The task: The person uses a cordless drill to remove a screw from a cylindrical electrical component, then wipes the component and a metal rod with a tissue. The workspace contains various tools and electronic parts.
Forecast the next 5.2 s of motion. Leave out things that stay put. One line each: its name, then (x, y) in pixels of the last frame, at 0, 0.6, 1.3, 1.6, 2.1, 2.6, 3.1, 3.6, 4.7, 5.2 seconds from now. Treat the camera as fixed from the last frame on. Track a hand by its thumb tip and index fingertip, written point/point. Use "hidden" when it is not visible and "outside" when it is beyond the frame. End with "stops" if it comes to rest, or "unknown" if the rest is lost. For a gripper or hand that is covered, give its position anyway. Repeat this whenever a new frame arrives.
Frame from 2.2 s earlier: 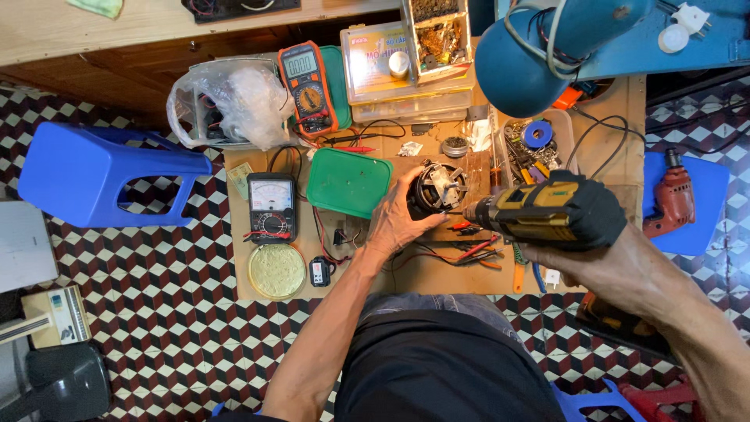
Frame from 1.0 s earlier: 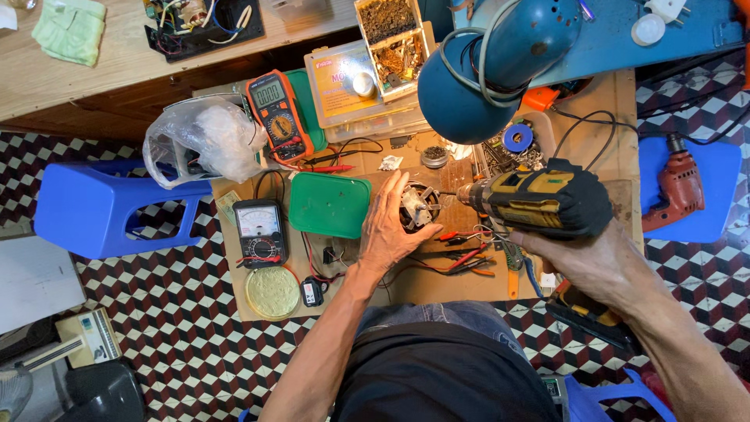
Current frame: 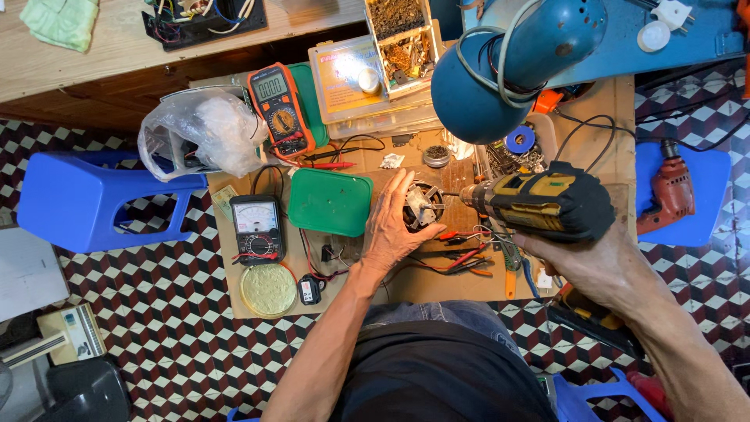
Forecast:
yellow and black cordless drill: (550, 204) (551, 207) (528, 188) (525, 184) (527, 178) (529, 178) (532, 176) (533, 178) (536, 177) (539, 176)
right hand: (517, 239)/(520, 208) (512, 240)/(512, 206) (495, 226)/(493, 199) (490, 222)/(487, 192) (494, 221)/(492, 185) (497, 219)/(493, 182) (497, 218)/(491, 184) (497, 219)/(492, 182) (500, 216)/(498, 185) (497, 219)/(489, 186)

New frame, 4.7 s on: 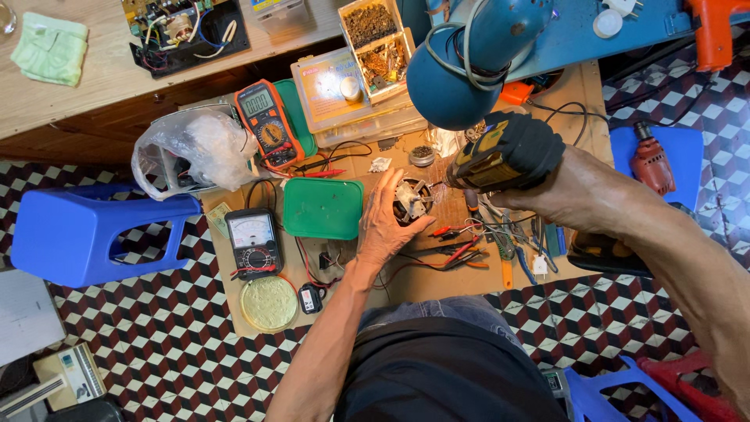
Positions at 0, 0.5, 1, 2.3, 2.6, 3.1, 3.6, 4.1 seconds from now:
yellow and black cordless drill: (512, 157) (515, 155) (520, 159) (613, 225) (673, 233) (645, 211) (597, 192) (584, 204)
small metal screw: hidden hidden (432, 185) (475, 201) hidden hidden hidden hidden
left hand: (432, 220)/(399, 169) (432, 219)/(399, 169) (432, 218)/(399, 168) (459, 190)/(467, 188) (448, 191)/(454, 195) (468, 228)/(447, 218) (404, 254)/(391, 242) (405, 228)/(375, 181)
right hand: (486, 201)/(482, 174) (483, 204)/(474, 175) (504, 207)/(503, 176) (571, 245)/(562, 240) (639, 240)/(632, 228) (630, 214)/(620, 208) (564, 219)/(573, 216) (393, 222)/(420, 163)

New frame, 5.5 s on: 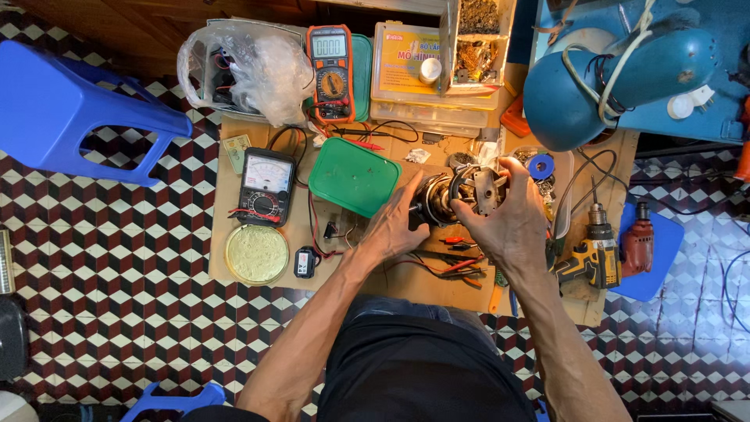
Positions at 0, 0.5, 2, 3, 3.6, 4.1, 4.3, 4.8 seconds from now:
cylindrical motor body with copper windings: (435, 199) (452, 207) (461, 213) (439, 173) stops
metal motor end cap with gearbox: (483, 190) (531, 241) (489, 233) (475, 209) stops
left hand: (425, 227)/(417, 170) (403, 222)/(404, 198) (464, 247)/(451, 184) (426, 203)/(396, 180) (388, 183)/(372, 164) (348, 64)/(332, 39) (340, 66)/(328, 47) (313, 33)/(306, 26)
right hand: (457, 206)/(506, 163) (507, 252)/(557, 220) (482, 228)/(501, 206) (559, 191)/(551, 187) (389, 117)/(390, 67) outside outside outside

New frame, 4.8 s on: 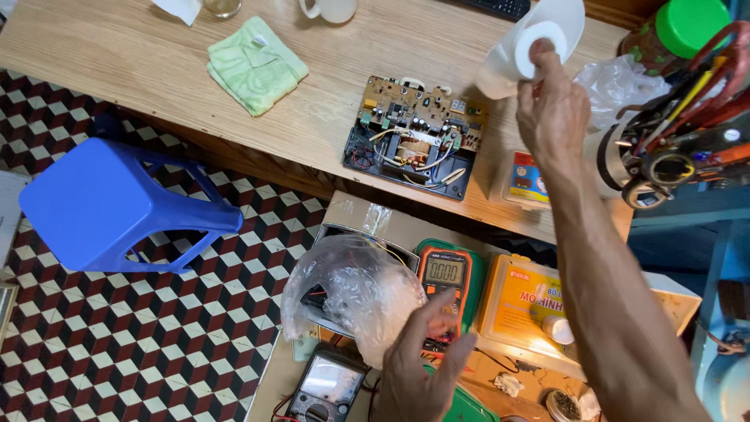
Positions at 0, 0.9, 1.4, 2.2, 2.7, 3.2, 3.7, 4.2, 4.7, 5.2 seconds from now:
white tissue roll: (537, 49) outside outside outside outside (496, 285) (549, 195) (565, 232) stops
left hand: (463, 337)/(444, 292) outside outside outside outside (491, 290)/(497, 253) (563, 194)/(547, 188) outside outside outside
right hand: (530, 84)/(533, 61) outside outside outside outside outside outside outside outside outside

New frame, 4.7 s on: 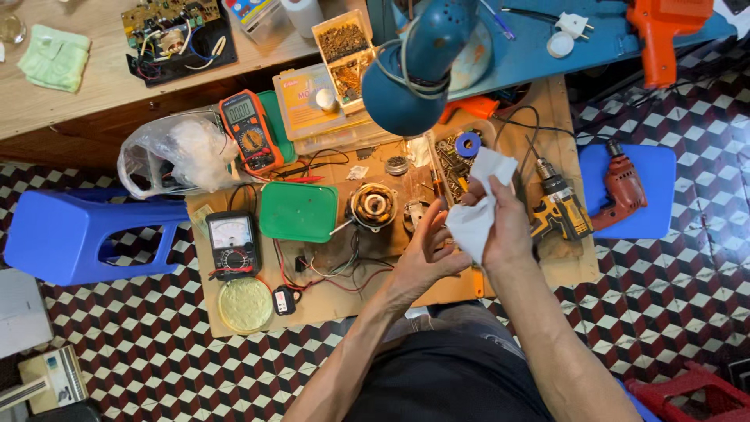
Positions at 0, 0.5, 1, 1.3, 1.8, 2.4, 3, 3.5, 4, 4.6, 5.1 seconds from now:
metal rotor with long shaft: (375, 205) (375, 205) (375, 205) (375, 205) (390, 201) (392, 202) (396, 201) (393, 200) (392, 200) (457, 214) (457, 200)
long white tissue piece: (489, 185) (534, 184) (463, 138) (487, 155) stops
small white tissue piece: hidden (508, 254) (377, 273) (346, 261) (340, 246) (341, 242) (340, 247) (341, 247) (358, 247) (428, 241) (449, 215)
left hand: (461, 263)/(439, 210) (504, 271)/(492, 277) (371, 289)/(376, 281) (341, 267)/(339, 254) (329, 246)/(336, 242) (330, 241)/(338, 239) (325, 243)/(334, 248) (325, 243)/(339, 249) (351, 235)/(349, 237) (417, 229)/(432, 223) (460, 199)/(467, 207)
right hand: (496, 177)/(482, 175) (536, 177)/(521, 174) (468, 160)/(475, 136) (422, 204)/(428, 194) (389, 201)/(409, 198) (393, 199)/(416, 200) (403, 198)/(429, 201) (398, 195)/(430, 205) (391, 188)/(424, 207) (499, 232)/(481, 252) (499, 226)/(489, 227)

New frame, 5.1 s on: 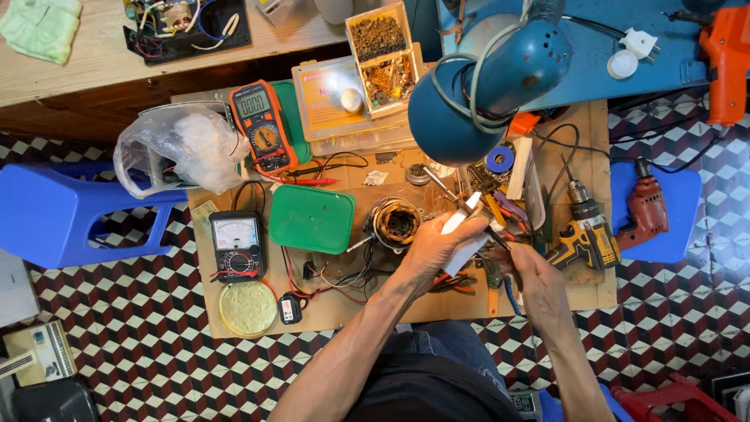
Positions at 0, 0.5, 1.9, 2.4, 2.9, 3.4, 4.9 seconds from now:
metal rotor with long shaft: (471, 212) (472, 194) (472, 230) (469, 223) (481, 206) (482, 200) (478, 218)
small white tissue piece: (464, 234) (463, 219) (444, 229) (433, 214) (448, 235) (478, 232) (475, 257)
left hand: (479, 220)/(484, 225) (474, 201)/(477, 205) (438, 204)/(451, 204) (429, 203)/(442, 202) (443, 227)/(447, 223) (447, 216)/(455, 213) (468, 237)/(468, 242)
right hand: (517, 249)/(504, 246) (480, 213)/(482, 188) (481, 219)/(462, 229) (481, 218)/(461, 215) (497, 208)/(484, 199) (490, 198)/(477, 195) (483, 224)/(473, 209)

